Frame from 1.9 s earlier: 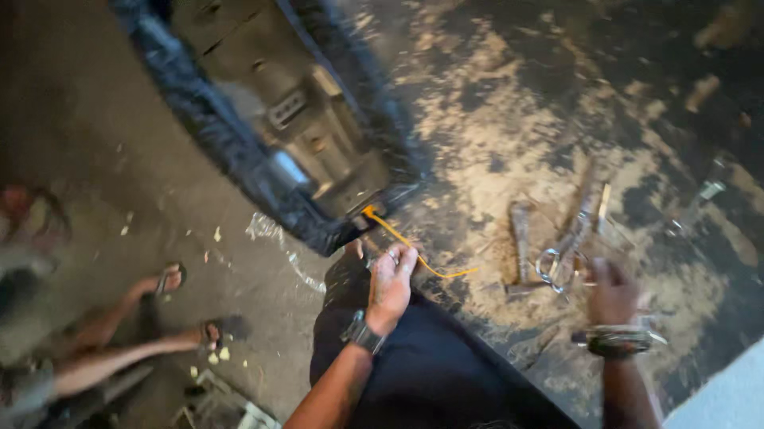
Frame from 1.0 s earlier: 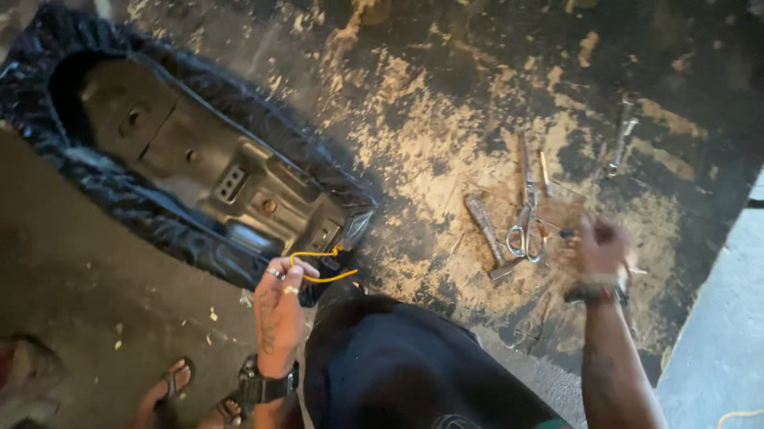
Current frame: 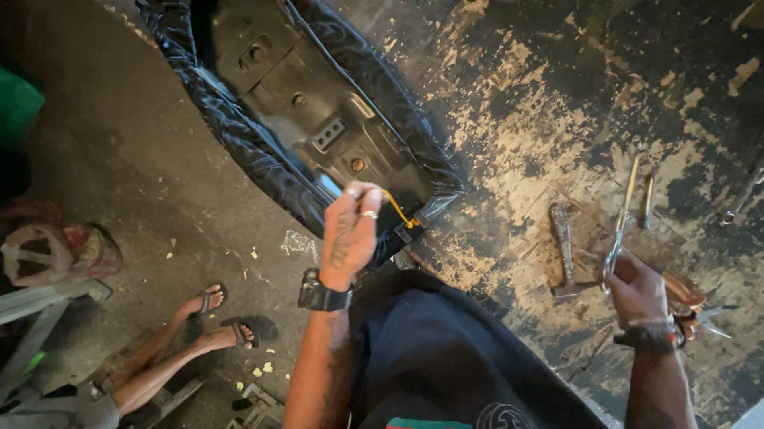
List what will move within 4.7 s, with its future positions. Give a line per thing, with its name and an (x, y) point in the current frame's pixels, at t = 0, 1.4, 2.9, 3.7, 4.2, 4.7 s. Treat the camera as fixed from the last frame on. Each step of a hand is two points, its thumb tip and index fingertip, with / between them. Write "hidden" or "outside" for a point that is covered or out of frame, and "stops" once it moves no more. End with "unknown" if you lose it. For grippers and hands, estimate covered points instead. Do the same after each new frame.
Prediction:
motorcycle seat with black swirl-patterned cover: (304, 107) (304, 107) outside hidden hidden outside
large metal scissors: (620, 236) (593, 226) hidden hidden hidden hidden
left hand: (376, 191)/(382, 192) (304, 251)/(292, 235) outside unknown
right hand: (596, 269)/(602, 254) (594, 172)/(608, 168) outside unknown

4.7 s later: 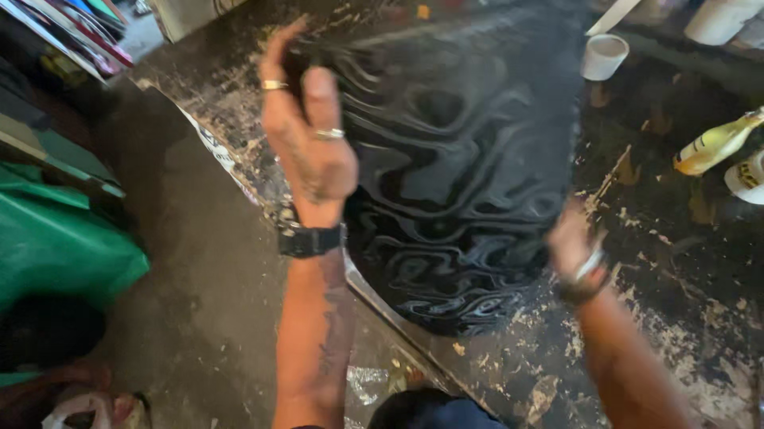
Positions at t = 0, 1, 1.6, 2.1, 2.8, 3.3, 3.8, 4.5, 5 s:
motorcycle seat with black swirl-patterned cover: (454, 167) (507, 302) (515, 301) (530, 299) (546, 318) (538, 315) (543, 315) (579, 322) (552, 254)
left hand: (314, 72)/(300, 35) (404, 235)/(394, 222) (425, 204)/(426, 203) (474, 230)/(471, 199) (483, 227)/(488, 202) (485, 219)/(482, 204) (494, 208)/(484, 214) (517, 196)/(508, 200) (442, 292)/(419, 296)
right hand: (546, 198)/(548, 166) (569, 402)/(611, 375) (492, 217)/(488, 235) (503, 219)/(491, 214) (501, 219)/(489, 215) (501, 220)/(490, 216) (518, 211)/(506, 218) outside/(734, 371) (667, 292)/(623, 238)

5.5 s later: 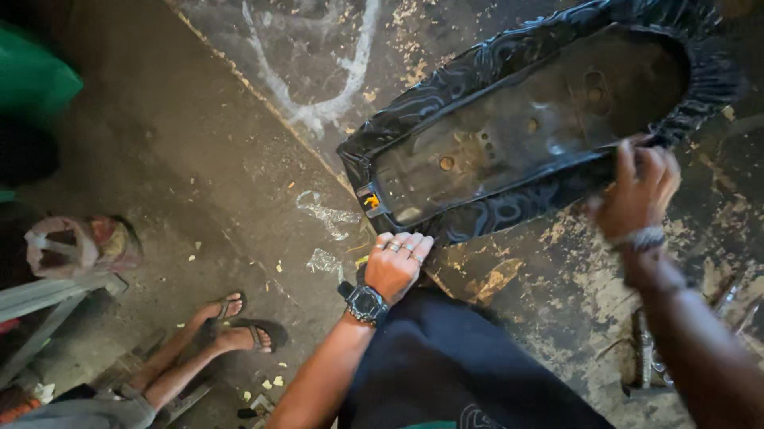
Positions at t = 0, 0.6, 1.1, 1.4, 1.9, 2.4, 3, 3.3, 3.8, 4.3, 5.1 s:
motorcycle seat with black swirl-patterned cover: (537, 125) (545, 131) (543, 133) (537, 132) (544, 142) (540, 152) (539, 138) (533, 135) (521, 135) stops
small hammer: (645, 355) (645, 355) (645, 355) (645, 355) (645, 355) (669, 369) (652, 392) (567, 265) (464, 263) (497, 265) (457, 253)
left hand: (420, 255)/(429, 236) (397, 260)/(407, 240) (397, 263)/(407, 245) (401, 261)/(413, 243) (407, 267)/(415, 251) (413, 268)/(428, 251) (423, 253)/(425, 243) (426, 248)/(429, 236) (427, 250)/(430, 237) stops
right hand: (590, 186)/(617, 149) (441, 257)/(424, 237) (442, 257)/(425, 241) (437, 256)/(421, 239) (431, 270)/(422, 256) (668, 374)/(647, 373) (638, 369)/(622, 364) (547, 299)/(543, 289) (473, 289)/(483, 281) (487, 292)/(491, 288) (464, 275)/(474, 269)

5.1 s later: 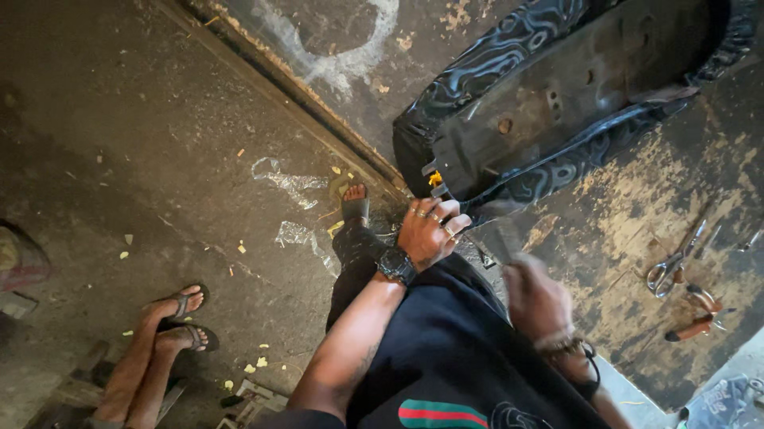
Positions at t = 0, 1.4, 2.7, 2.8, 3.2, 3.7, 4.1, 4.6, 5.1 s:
motorcycle seat with black swirl-patterned cover: (571, 89) (555, 93) (564, 216) (618, 240) (578, 234) (588, 225) (578, 233) (546, 227) (596, 187)
small hammer: (507, 242) (636, 298) stops
left hand: (457, 230)/(468, 219) (456, 25)/(431, 42) (662, 272)/(728, 171) (679, 254)/(697, 157) (656, 88)/(618, 113) (589, 103)/(593, 113) (565, 133)/(566, 128) (541, 112)/(542, 106) (593, 246)/(647, 100)
right hand: (516, 264)/(522, 254) (579, 190)/(562, 169) (531, 227)/(517, 201) (620, 266)/(647, 211) (651, 251)/(689, 165) (704, 198)/(731, 117) (684, 181)/(706, 140) (686, 144)/(692, 126) (649, 80)/(653, 69)

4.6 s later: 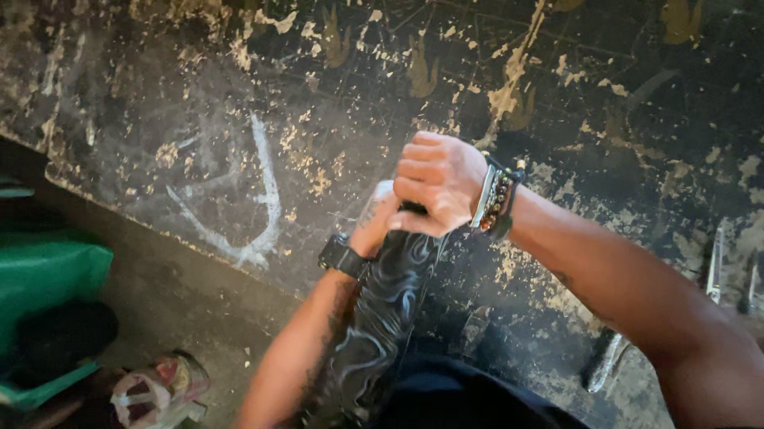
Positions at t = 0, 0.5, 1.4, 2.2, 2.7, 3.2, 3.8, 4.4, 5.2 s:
motorcycle seat with black swirl-patterned cover: (382, 304) (324, 281) (335, 253) (343, 261) (341, 245) stops
left hand: (410, 194)/(420, 184) (337, 327)/(271, 237) (410, 314)/(412, 263) (457, 301)/(491, 259) (471, 277)/(486, 250) (483, 281)/(491, 253) (485, 277)/(495, 256) (482, 276)/(492, 256) (488, 281)/(493, 263)
right hand: (391, 223)/(420, 197) (372, 179)/(415, 150) (459, 234)/(509, 221) (464, 275)/(496, 212) (490, 296)/(517, 236) (487, 294)/(506, 236) (511, 268)/(501, 240) (513, 264)/(510, 251) (515, 272)/(515, 259)

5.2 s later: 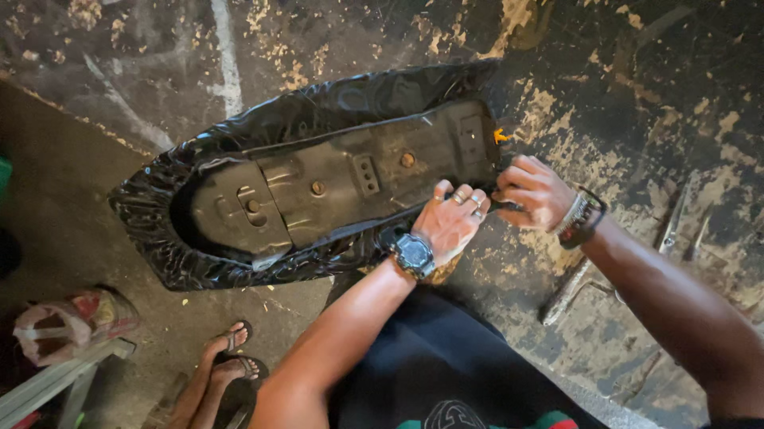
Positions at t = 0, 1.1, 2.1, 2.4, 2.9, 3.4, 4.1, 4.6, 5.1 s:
motorcycle seat with black swirl-patterned cover: (316, 179) (327, 186) (323, 194) (324, 193) (327, 192) (330, 190) (330, 185) (323, 176) (272, 190)
small hammer: (566, 292) (583, 301) (536, 248) (529, 242) (508, 236) (518, 234) (618, 243) (598, 288) (598, 288)
left hand: (475, 222)/(483, 205) (482, 224)/(491, 209) (489, 222)/(493, 216) (493, 223)/(496, 218) (497, 225)/(497, 223) (496, 224)/(498, 220) (461, 235)/(475, 213) (317, 267)/(311, 242) (285, 272)/(203, 268)
right hand: (502, 216)/(505, 202) (576, 262)/(593, 264) (536, 260)/(552, 235) (537, 264)/(545, 234) (528, 264)/(533, 231) (530, 257)/(535, 226) (610, 265)/(640, 237) (474, 250)/(517, 220) (309, 254)/(282, 227)

